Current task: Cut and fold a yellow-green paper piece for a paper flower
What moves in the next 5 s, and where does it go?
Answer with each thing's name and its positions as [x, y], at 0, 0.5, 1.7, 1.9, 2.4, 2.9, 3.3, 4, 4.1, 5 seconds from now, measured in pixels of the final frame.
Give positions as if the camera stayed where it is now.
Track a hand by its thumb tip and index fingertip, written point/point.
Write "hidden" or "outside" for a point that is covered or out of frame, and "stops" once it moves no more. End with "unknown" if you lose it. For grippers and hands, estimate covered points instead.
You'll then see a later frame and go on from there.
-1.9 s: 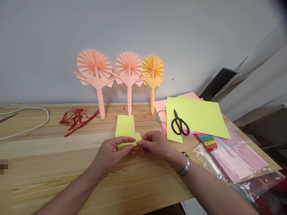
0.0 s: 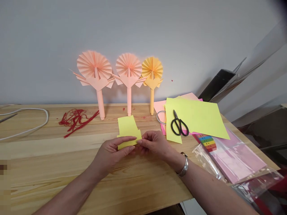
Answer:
left hand: [134, 146]/[134, 138] [133, 144]/[133, 137] [134, 146]/[133, 139] [134, 146]/[133, 138] [133, 145]/[132, 136] [132, 144]/[131, 136] [132, 144]/[130, 137] [130, 142]/[128, 138] stops
right hand: [136, 141]/[143, 145] [137, 145]/[140, 140] [140, 142]/[136, 140] [140, 142]/[136, 139] [140, 141]/[136, 140] [140, 141]/[137, 141] [143, 138]/[139, 140] stops

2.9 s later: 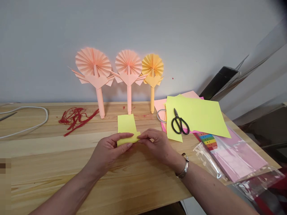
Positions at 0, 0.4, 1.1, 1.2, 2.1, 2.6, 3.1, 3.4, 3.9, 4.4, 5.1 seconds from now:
left hand: [132, 142]/[131, 135] [132, 142]/[130, 135] [130, 140]/[128, 137] [130, 140]/[129, 137] [129, 140]/[129, 138] [129, 140]/[129, 140] [132, 144]/[134, 143] [131, 144]/[134, 144] [132, 145]/[135, 145] [130, 143]/[132, 143] [127, 139]/[129, 138]
right hand: [140, 140]/[137, 140] [143, 136]/[140, 138] [144, 135]/[141, 137] [144, 135]/[141, 137] [144, 135]/[142, 138] [143, 136]/[142, 139] [141, 141]/[138, 145] [141, 141]/[138, 145] [138, 144]/[138, 145] [141, 139]/[141, 143] [144, 134]/[146, 138]

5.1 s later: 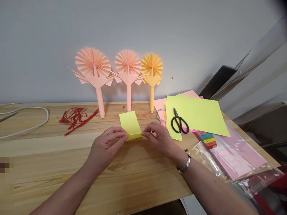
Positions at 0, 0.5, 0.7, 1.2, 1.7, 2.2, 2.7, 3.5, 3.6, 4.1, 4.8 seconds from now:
yellow-green paper strip: [131, 126] [132, 126] [133, 127] [128, 132] [128, 132] [130, 123] [130, 125] [129, 126] [128, 127] stops
left hand: [127, 138]/[128, 137] [128, 138]/[128, 138] [130, 142]/[131, 144] [135, 147]/[132, 153] [133, 144]/[134, 138] [130, 138]/[131, 138] [131, 137]/[132, 137] [132, 141]/[133, 140] [132, 141]/[134, 140] [132, 142]/[134, 141] [132, 144]/[135, 144]
right hand: [144, 133]/[146, 137] [145, 131]/[146, 136] [146, 131]/[145, 135] [140, 139]/[136, 135] [145, 128]/[136, 135] [141, 130]/[141, 138] [137, 142]/[145, 138] [141, 140]/[141, 140] [140, 140]/[140, 140] [138, 142]/[140, 140] [139, 140]/[136, 137]

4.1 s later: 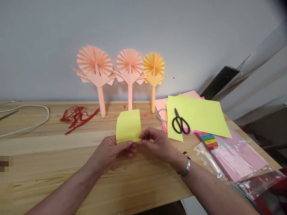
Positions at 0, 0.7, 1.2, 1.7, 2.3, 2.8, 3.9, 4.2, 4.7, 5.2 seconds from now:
yellow-green paper strip: [128, 127] [128, 127] [129, 127] [132, 124] [135, 123] stops
left hand: [133, 141]/[135, 141] [134, 144]/[136, 144] [134, 143]/[135, 144] [133, 140]/[133, 137] [133, 140]/[130, 132] [131, 140]/[129, 134] [130, 139]/[131, 136] [130, 140]/[129, 133] [130, 140]/[130, 136] [133, 140]/[130, 132]
right hand: [139, 142]/[141, 140] [141, 140]/[138, 137] [141, 139]/[137, 139] [144, 136]/[140, 138] [146, 133]/[143, 136] stops

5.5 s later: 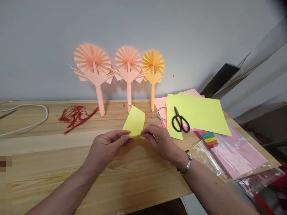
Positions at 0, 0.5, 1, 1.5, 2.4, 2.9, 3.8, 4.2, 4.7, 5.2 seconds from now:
left hand: [128, 136]/[128, 132] [128, 135]/[128, 132] [131, 138]/[130, 134] [134, 141]/[133, 136] [131, 141]/[133, 140] [131, 140]/[131, 135] [131, 141]/[131, 134] [134, 141]/[133, 134] [132, 138]/[133, 134] [134, 139]/[133, 137]
right hand: [146, 133]/[142, 136] [143, 136]/[140, 135] [142, 135]/[139, 134] [142, 137]/[138, 137] [142, 137]/[139, 140] [144, 135]/[142, 138] [144, 136]/[141, 139] [144, 136]/[141, 139] [145, 137]/[138, 139] [142, 138]/[138, 141]

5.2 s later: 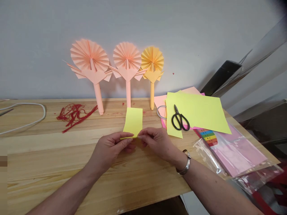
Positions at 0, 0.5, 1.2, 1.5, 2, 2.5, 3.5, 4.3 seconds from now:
right hand: [141, 136]/[138, 140] [140, 138]/[135, 137] [140, 138]/[136, 132] [139, 136]/[138, 131] [141, 134]/[138, 134] [141, 133]/[140, 137] [141, 134]/[141, 138] [141, 135]/[141, 141]

